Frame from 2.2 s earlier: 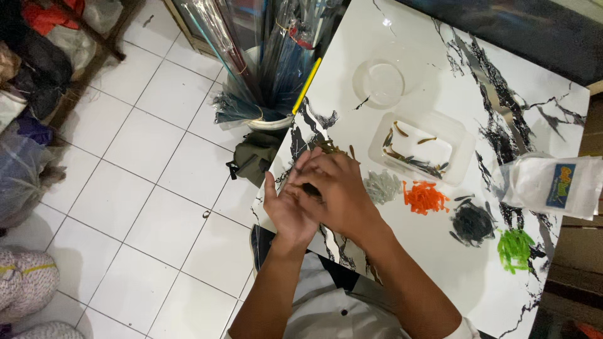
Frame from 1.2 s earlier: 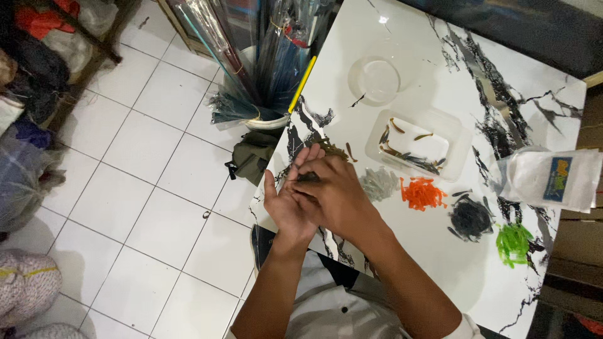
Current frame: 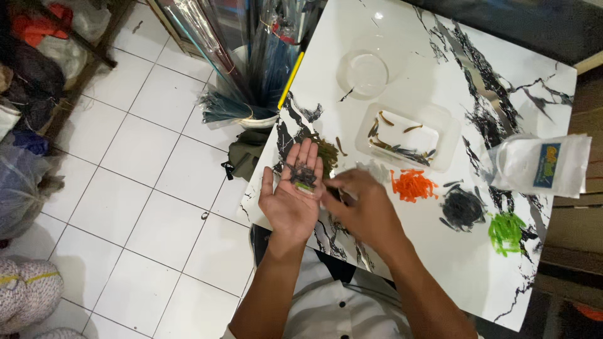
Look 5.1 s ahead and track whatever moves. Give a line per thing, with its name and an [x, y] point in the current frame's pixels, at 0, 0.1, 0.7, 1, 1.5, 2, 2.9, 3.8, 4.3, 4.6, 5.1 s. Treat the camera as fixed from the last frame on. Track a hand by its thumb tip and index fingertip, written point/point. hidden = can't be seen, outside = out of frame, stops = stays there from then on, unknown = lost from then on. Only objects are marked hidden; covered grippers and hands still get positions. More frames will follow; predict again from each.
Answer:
handful of dark soft lures: [303, 176] [312, 178] [339, 181] [340, 179] [345, 179] [405, 187] [489, 235] [471, 225] [441, 212] [396, 202] [339, 192]
bright green soft lure: [305, 187] [314, 190] [340, 195] [343, 192] [347, 191] [404, 202] hidden hidden hidden hidden hidden
translucent gray soft lure: [316, 193] [324, 196] [360, 199] [384, 179] hidden hidden hidden hidden hidden hidden hidden
left hand: [267, 169]/[298, 145] [274, 172]/[305, 148] [305, 173]/[335, 153] [307, 169]/[338, 151] [312, 167]/[343, 150] [375, 169]/[408, 157] [482, 210]/[504, 209] [464, 202]/[489, 198] [434, 187]/[458, 183] [384, 177]/[409, 167] [317, 173]/[344, 157]
right hand: [324, 188]/[324, 180] [325, 206]/[327, 196] [370, 199]/[368, 196] [385, 182]/[387, 177] [384, 190]/[381, 182] [427, 218]/[428, 213] [540, 249]/[545, 244] [498, 242]/[501, 234] [459, 219]/[463, 210] [428, 206]/[425, 201] [391, 177]/[387, 167]

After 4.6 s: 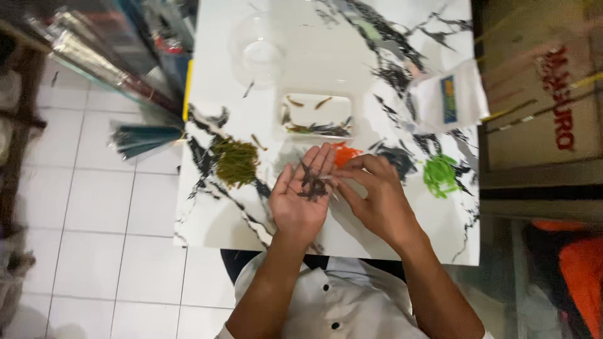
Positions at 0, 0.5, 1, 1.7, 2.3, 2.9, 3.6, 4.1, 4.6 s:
handful of dark soft lures: [313, 185] [255, 194] [274, 186] [344, 185] [366, 176] [375, 172] [369, 172] [373, 172] [374, 169]
left hand: [292, 165]/[318, 146] [226, 182]/[250, 156] [244, 173]/[268, 148] [323, 164]/[348, 146] [345, 156]/[370, 139] [353, 153]/[380, 138] stops
right hand: [335, 181]/[332, 177] [293, 164]/[286, 155] [297, 188]/[293, 178] [378, 174]/[383, 169] [380, 192]/[383, 174] [397, 184]/[398, 177] [411, 167]/[411, 163] [381, 190]/[384, 183] [398, 184]/[398, 178]

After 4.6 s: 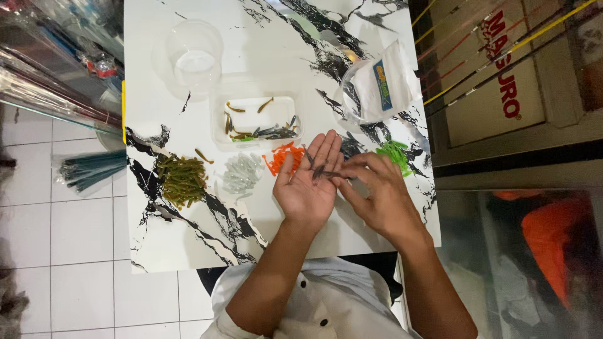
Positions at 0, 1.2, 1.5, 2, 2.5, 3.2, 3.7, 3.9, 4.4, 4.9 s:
handful of dark soft lures: [318, 169] [311, 170] [313, 171] [314, 171] [309, 172] [313, 173] [315, 175] [315, 175] [315, 176] [302, 161]
right hand: [337, 183]/[337, 177] [350, 164]/[341, 150] [352, 164]/[349, 148] [338, 183]/[334, 169] [353, 162]/[347, 149] [323, 187]/[322, 180] [326, 193]/[328, 183] [327, 192]/[329, 184] [323, 195]/[324, 188] [342, 163]/[346, 158]

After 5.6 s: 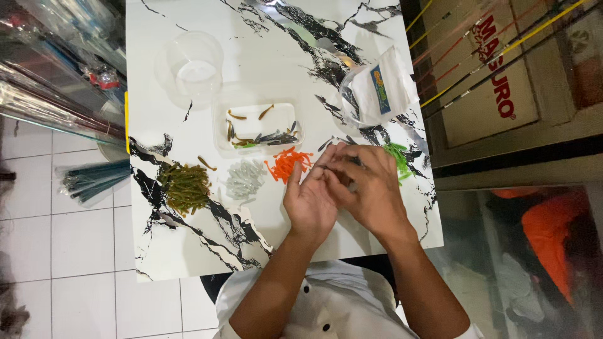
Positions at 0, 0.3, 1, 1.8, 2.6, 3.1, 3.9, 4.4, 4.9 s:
clear rectangular plastic tray: [260, 122] [260, 122] [260, 122] [252, 114] [259, 108] [261, 109] stops
bunch of mixed-color soft lures: [264, 138] [264, 138] [264, 138] [264, 138] [252, 129] [259, 130] [245, 127] [252, 126] [259, 125]
left hand: [297, 163]/[331, 144] [271, 164]/[306, 144] [209, 175]/[210, 161] [221, 143]/[199, 129] [226, 145]/[223, 136] [227, 147]/[223, 137] [228, 147]/[223, 138] [229, 146]/[226, 136] [234, 146]/[230, 138]
right hand: [330, 174]/[332, 168] [356, 160]/[358, 156] [316, 150]/[312, 144] [245, 119]/[235, 114] [255, 118]/[238, 113] [279, 130]/[276, 117] [238, 137]/[239, 115] [240, 133]/[239, 130] [286, 127]/[289, 112]

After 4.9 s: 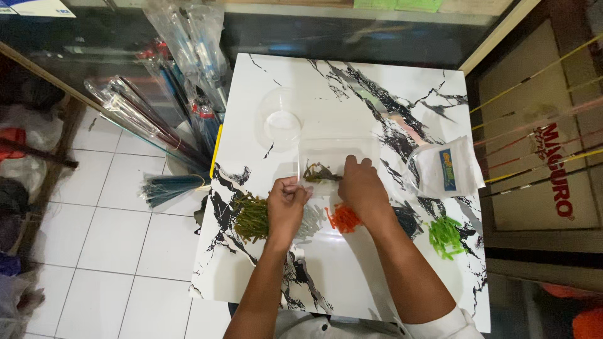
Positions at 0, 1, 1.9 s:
right hand: [350, 182]/[354, 169] [358, 182]/[345, 168] [364, 161]/[353, 152]

